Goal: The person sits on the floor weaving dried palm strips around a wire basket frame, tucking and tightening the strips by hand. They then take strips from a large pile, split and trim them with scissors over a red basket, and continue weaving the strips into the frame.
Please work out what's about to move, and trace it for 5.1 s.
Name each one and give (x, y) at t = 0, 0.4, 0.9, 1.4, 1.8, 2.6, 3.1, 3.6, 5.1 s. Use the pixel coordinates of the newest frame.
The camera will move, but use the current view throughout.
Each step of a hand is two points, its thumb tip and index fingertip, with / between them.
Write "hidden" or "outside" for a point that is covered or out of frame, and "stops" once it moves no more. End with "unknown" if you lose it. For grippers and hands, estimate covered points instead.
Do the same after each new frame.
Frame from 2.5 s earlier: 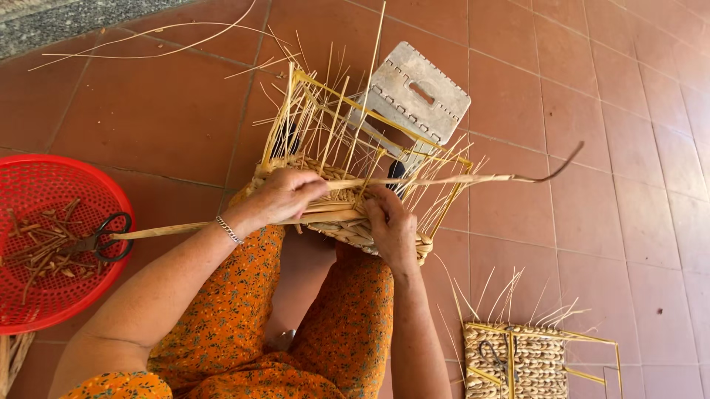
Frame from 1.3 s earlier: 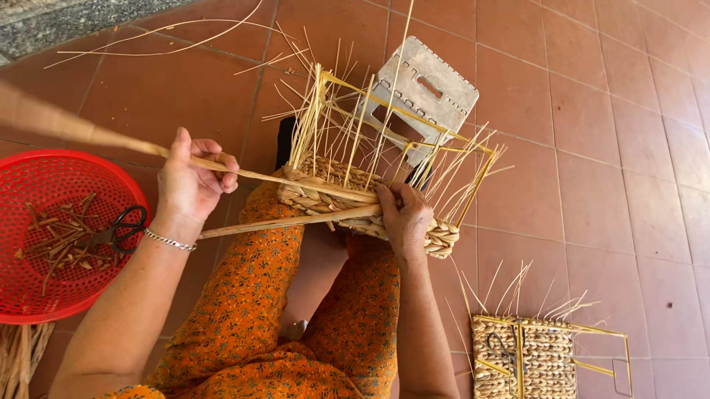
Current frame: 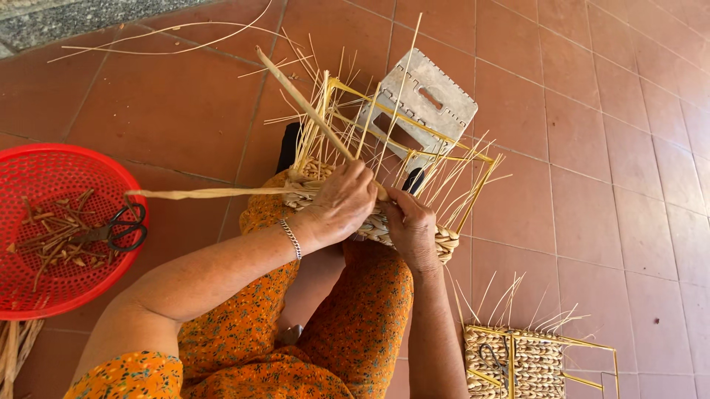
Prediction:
partly woven basket on yellow wire frame: (379, 175) (381, 178) (378, 181) (391, 186) (400, 176) (383, 187) (384, 186) (370, 178) (379, 154)
long weaving palm strip: (322, 124) (371, 95) (294, 124) (271, 172) (290, 182) (251, 169) (341, 201) (251, 192) hidden
left hand: (371, 190)/(364, 183) (365, 188)/(366, 177) (359, 209)/(359, 213) (331, 195)/(328, 191) (338, 227)/(326, 203) (344, 184)/(339, 185) (336, 180)/(347, 199) (295, 179)/(288, 168) (302, 154)/(298, 143)
right hand: (385, 201)/(388, 188) (387, 201)/(390, 190) (378, 201)/(376, 194) (383, 195)/(386, 204) (387, 186)/(406, 170) (366, 198)/(367, 198) (362, 189)/(361, 186) (344, 183)/(349, 188) (449, 206)/(439, 205)

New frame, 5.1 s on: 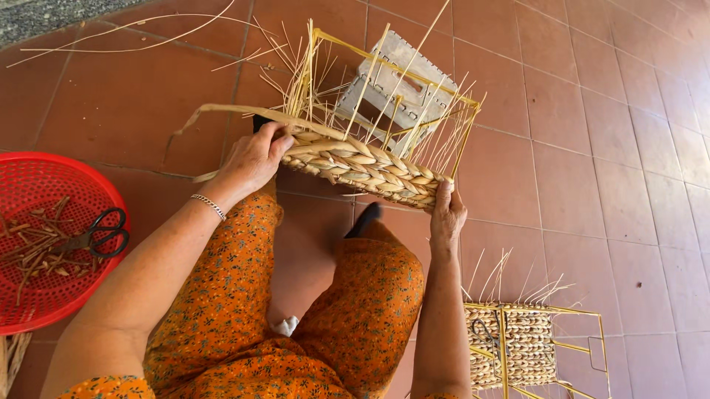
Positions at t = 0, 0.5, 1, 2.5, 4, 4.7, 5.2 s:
partly woven basket on yellow wire frame: (372, 133) (424, 155) (552, 182) (550, 214) hidden hidden hidden
red plastic basket: (47, 242) (47, 242) (47, 242) (47, 242) (123, 193) (180, 158) (180, 158)
large black scissors: (93, 237) (93, 237) (93, 237) (93, 237) (93, 237) (144, 151) (148, 162)
left hand: (292, 137)/(286, 127) (352, 162)/(345, 151) (517, 174)/(514, 141) (508, 179)/(502, 176) (103, 263)/(67, 285) outside outside
right hand: (447, 183)/(435, 183) (490, 210)/(482, 201) (625, 234)/(626, 231) (538, 223)/(541, 215) (369, 52)/(365, 30) (181, 155)/(164, 147) (171, 156)/(161, 141)

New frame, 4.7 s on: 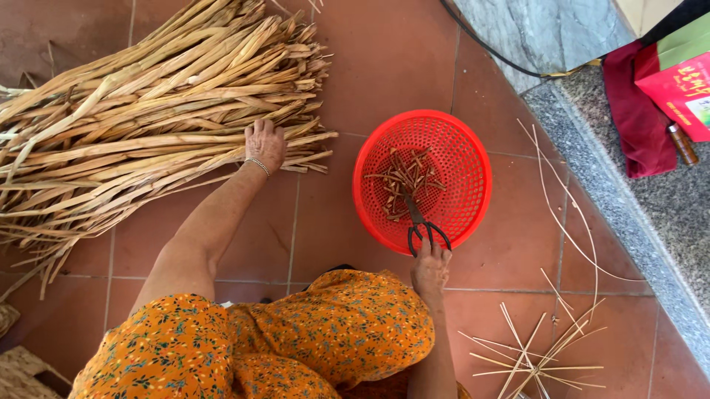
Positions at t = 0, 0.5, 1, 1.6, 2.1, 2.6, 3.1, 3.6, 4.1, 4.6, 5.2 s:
large black scissors: (420, 224) (412, 229) (497, 365) outside (462, 398) (442, 363) (435, 367) (432, 363) (429, 355) (467, 371) (479, 374)
pair of dried palm strips: (189, 177) (228, 188) (221, 339) outside outside (451, 380) (445, 383) (449, 375) (440, 367) (316, 362) (440, 394)
left hand: (290, 137)/(283, 126) (343, 153)/(344, 140) (442, 269)/(457, 257) (495, 378)/(493, 364) (481, 365)/(490, 355) (455, 326)/(453, 327) (452, 335)/(448, 331) (449, 324)/(442, 325) (448, 322)/(440, 322) (433, 348)/(454, 323) (417, 370)/(427, 340)
right hand: (419, 251)/(425, 237) (419, 248)/(429, 239) (462, 367)/(480, 358) outside outside/(478, 381) (431, 383)/(438, 352) (415, 389)/(451, 358) (422, 391)/(441, 352) (412, 371)/(445, 356) (437, 372)/(459, 353) (442, 372)/(474, 354)

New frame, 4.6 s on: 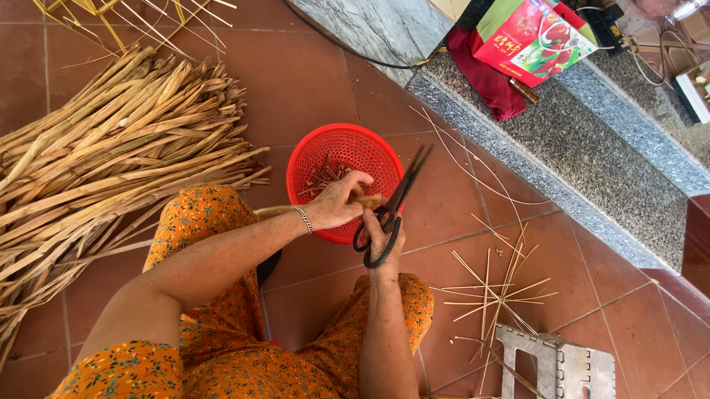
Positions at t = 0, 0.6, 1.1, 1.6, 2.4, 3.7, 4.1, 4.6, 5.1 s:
large black scissors: (389, 211) (398, 210) (382, 200) (377, 193) (366, 218) (349, 232) (378, 230) (419, 234) (444, 237)
pair of dried palm strips: (277, 211) (368, 209) (217, 180) (263, 133) (353, 177) (304, 239) (314, 243) (349, 225) (394, 239)
left hand: (363, 206)/(370, 182) (356, 219)/(360, 207) (257, 161)/(256, 158) (270, 134)/(265, 129) (344, 186)/(344, 179) (347, 183)/(348, 189) (350, 194)/(339, 197) (345, 238)/(346, 231) (367, 245)/(375, 243)
right hand: (367, 211)/(380, 201) (373, 214)/(391, 200) (364, 206)/(375, 196) (360, 198)/(369, 190) (361, 224)/(367, 211) (337, 237)/(355, 223) (393, 225)/(363, 245) (402, 229)/(409, 228) (414, 233)/(432, 230)

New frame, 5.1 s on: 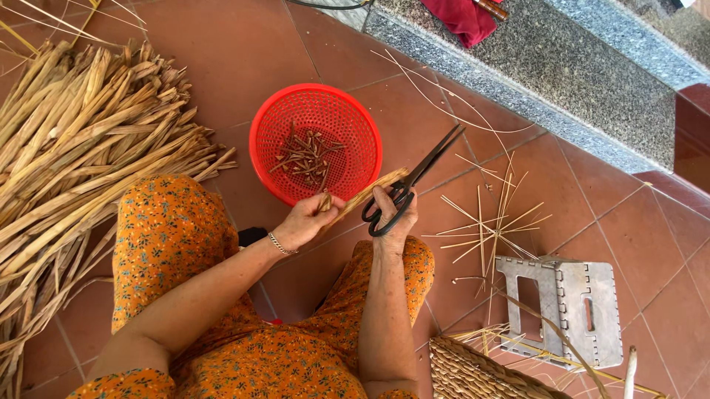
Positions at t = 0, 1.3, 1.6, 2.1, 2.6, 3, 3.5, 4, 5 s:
large black scissors: (406, 186) (426, 202) (409, 217) (357, 244) (379, 212) (374, 210) (374, 207) (426, 225) (499, 284)
pair of dried palm strips: (361, 197) (309, 168) (267, 134) (242, 145) (286, 151) (284, 152) (286, 171) (311, 158) (394, 199)
left hand: (337, 208)/(345, 205) (241, 122)/(254, 125) (161, 32)/(173, 34) (228, 57)/(248, 61) (284, 156)/(287, 168) (282, 159)/(284, 165) (285, 179)/(286, 180) (319, 173)/(318, 179) (409, 229)/(415, 226)
right hand: (377, 188)/(394, 182) (400, 214)/(409, 194) (388, 236)/(394, 217) (346, 260)/(352, 233) (388, 221)/(376, 197) (378, 212)/(363, 217) (369, 210)/(374, 196) (442, 224)/(414, 225) (523, 302)/(490, 266)

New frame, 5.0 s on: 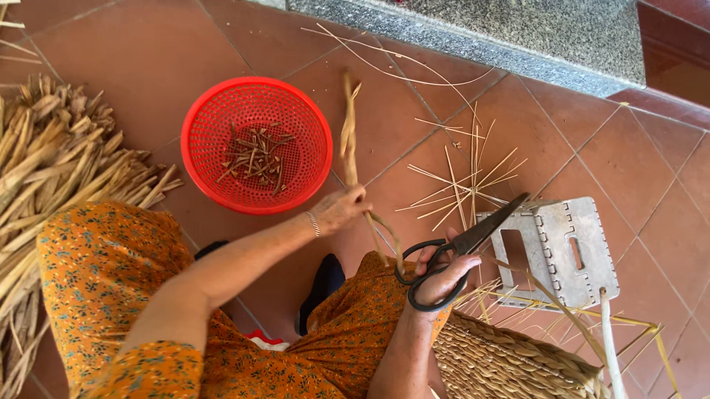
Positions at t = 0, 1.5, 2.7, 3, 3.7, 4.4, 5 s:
large black scissors: (457, 249) (334, 133) (286, 152) (291, 155) (311, 149) (295, 154) (302, 151)
pair of dried palm strips: (353, 183) (357, 149) stops
bunch of wide dried palm strips: hidden (14, 265) (183, 134) (192, 139) (189, 141) (206, 154) (194, 142)
left hand: (368, 211)/(374, 206) (118, 190)/(116, 179) (211, 144)/(210, 125) (220, 149)/(215, 132) (216, 148)/(214, 138) (226, 145)/(227, 157) (216, 137)/(226, 140)
right hand: (481, 264)/(449, 232) (338, 132)/(333, 133) (294, 153)/(281, 141) (296, 157)/(284, 150) (320, 151)/(301, 140) (296, 156)/(286, 150) (292, 145)/(286, 144)

